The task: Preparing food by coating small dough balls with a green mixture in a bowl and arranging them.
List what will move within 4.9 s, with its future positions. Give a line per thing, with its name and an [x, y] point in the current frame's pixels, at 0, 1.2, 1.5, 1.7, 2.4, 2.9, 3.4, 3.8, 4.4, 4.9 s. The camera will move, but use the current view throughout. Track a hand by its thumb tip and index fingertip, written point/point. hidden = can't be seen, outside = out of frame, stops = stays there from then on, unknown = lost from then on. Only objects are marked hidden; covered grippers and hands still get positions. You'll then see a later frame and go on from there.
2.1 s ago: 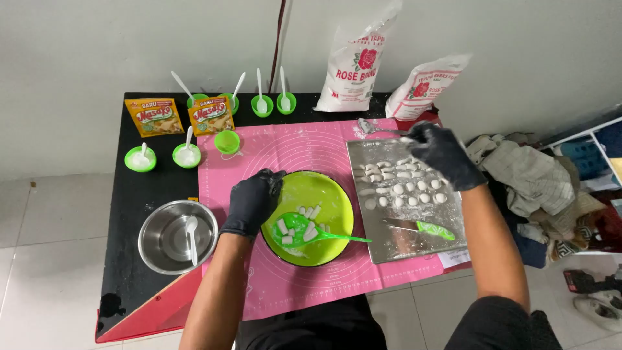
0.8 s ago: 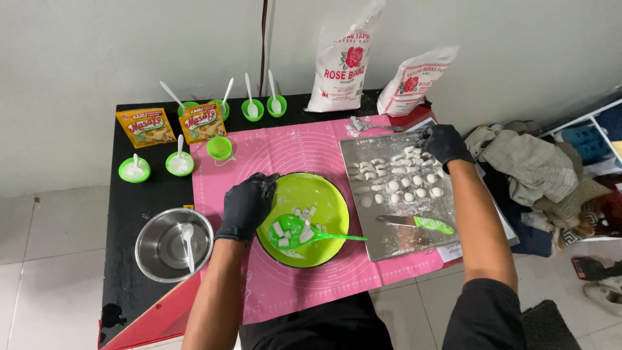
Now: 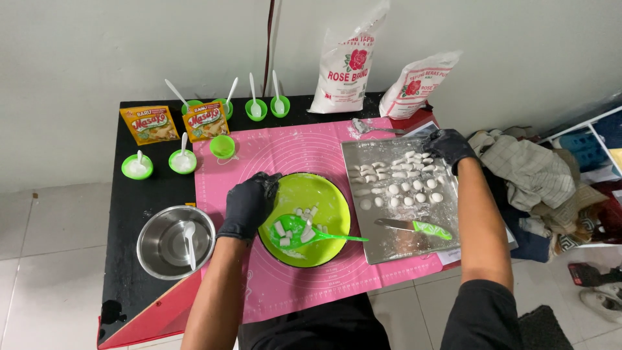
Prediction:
small white dough piece: [427, 148] [327, 217] [327, 217] [327, 217] [327, 217] [327, 217] [327, 217] hidden hidden hidden
small white dough piece: hidden hidden hidden hidden hidden [414, 154] [327, 197] hidden hidden hidden
right hand: [423, 145]/[424, 140] [409, 144]/[414, 142] [409, 142]/[416, 141] [407, 146]/[415, 141] [415, 149]/[418, 144] [413, 141]/[416, 139] [331, 203]/[328, 197] [303, 235]/[304, 226] [311, 252]/[308, 227] [329, 239]/[317, 219]

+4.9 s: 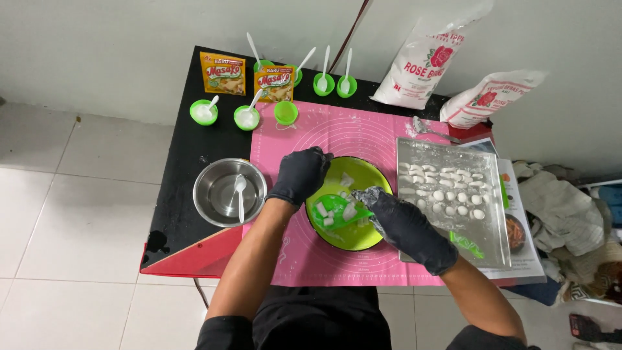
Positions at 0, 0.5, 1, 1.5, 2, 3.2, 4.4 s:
green plastic slotted spoon: [344, 211] [345, 209] [375, 198] [390, 193] [384, 192] [383, 190] [336, 215]
left hand: [328, 160]/[318, 163] [329, 159]/[318, 163] [328, 159]/[319, 163] [336, 160]/[333, 147] [357, 173]/[366, 161] [382, 197]/[370, 141] [326, 164]/[320, 158]
right hand: [369, 223]/[362, 201] [374, 221]/[369, 209] [397, 219]/[400, 197] [421, 213]/[416, 208] [401, 207]/[395, 206] [402, 210]/[393, 209] [371, 234]/[365, 226]

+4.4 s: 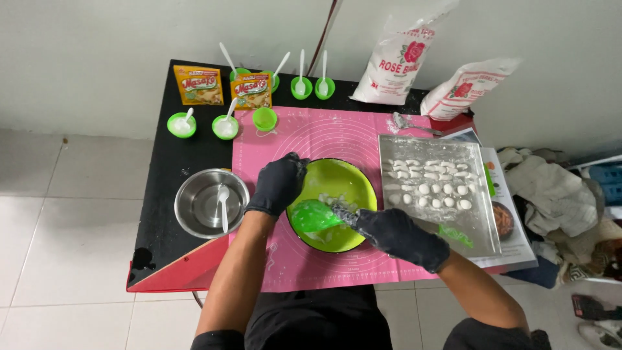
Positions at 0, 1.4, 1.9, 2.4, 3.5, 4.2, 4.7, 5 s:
green plastic slotted spoon: [324, 217] [320, 193] [321, 179] [323, 172] stops
small white dough piece: hidden hidden hidden [391, 160] [388, 158] [375, 164] [373, 160] [365, 161]
right hand: [358, 233]/[352, 225] [346, 178]/[344, 176] [343, 172]/[345, 160] [407, 164]/[407, 150] [385, 167]/[388, 155] [389, 163]/[384, 161] [385, 162]/[380, 147] [369, 166]/[368, 161]

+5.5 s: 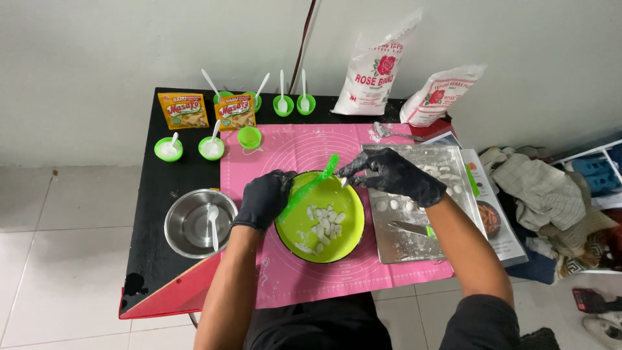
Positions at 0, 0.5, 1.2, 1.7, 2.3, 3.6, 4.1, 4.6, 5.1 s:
small white dough piece: [344, 182] [337, 201] stops
small white dough piece: hidden [381, 171] [379, 172] [379, 159] [316, 204] stops
small white dough piece: hidden hidden hidden hidden hidden [383, 170] [349, 186] hidden hidden
right hand: [347, 181]/[343, 177] [390, 172]/[387, 161] [381, 181]/[382, 169] [380, 164]/[380, 155] [389, 180]/[389, 166] [387, 173]/[387, 166] [357, 202]/[355, 197] [401, 178]/[402, 167] [396, 182]/[395, 167]

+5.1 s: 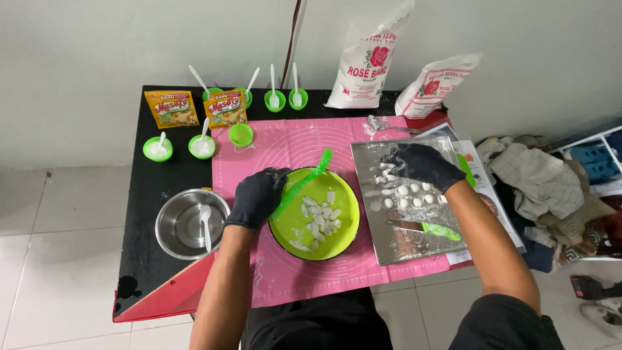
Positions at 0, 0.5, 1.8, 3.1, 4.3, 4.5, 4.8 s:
small white dough piece: hidden [384, 166] [340, 188] hidden hidden hidden hidden
small white dough piece: hidden hidden hidden [406, 164] [404, 152] [380, 160] hidden
right hand: [391, 176]/[390, 161] [389, 173]/[391, 162] [338, 196]/[336, 186] [341, 213]/[341, 193] [401, 161]/[408, 150] [378, 170]/[375, 157] [368, 186]/[363, 183]

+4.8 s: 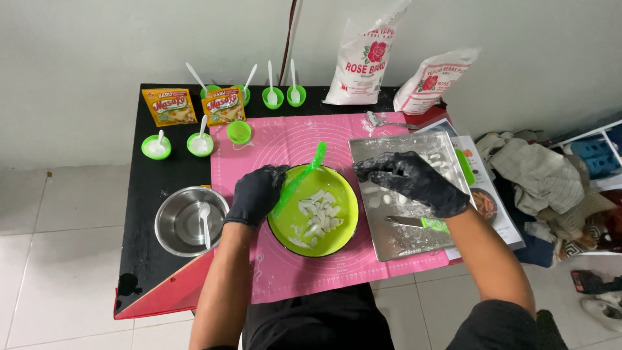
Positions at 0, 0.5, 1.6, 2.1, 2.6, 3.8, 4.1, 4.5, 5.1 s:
small white dough piece: hidden [410, 162] [332, 197] hidden hidden hidden hidden hidden hidden
right hand: [365, 181]/[361, 178] [409, 169]/[414, 156] [350, 191]/[343, 177] [425, 162]/[425, 150] [414, 158]/[419, 150] [424, 165]/[428, 156] [424, 159]/[431, 150] [436, 153]/[437, 146] [436, 163]/[436, 156]

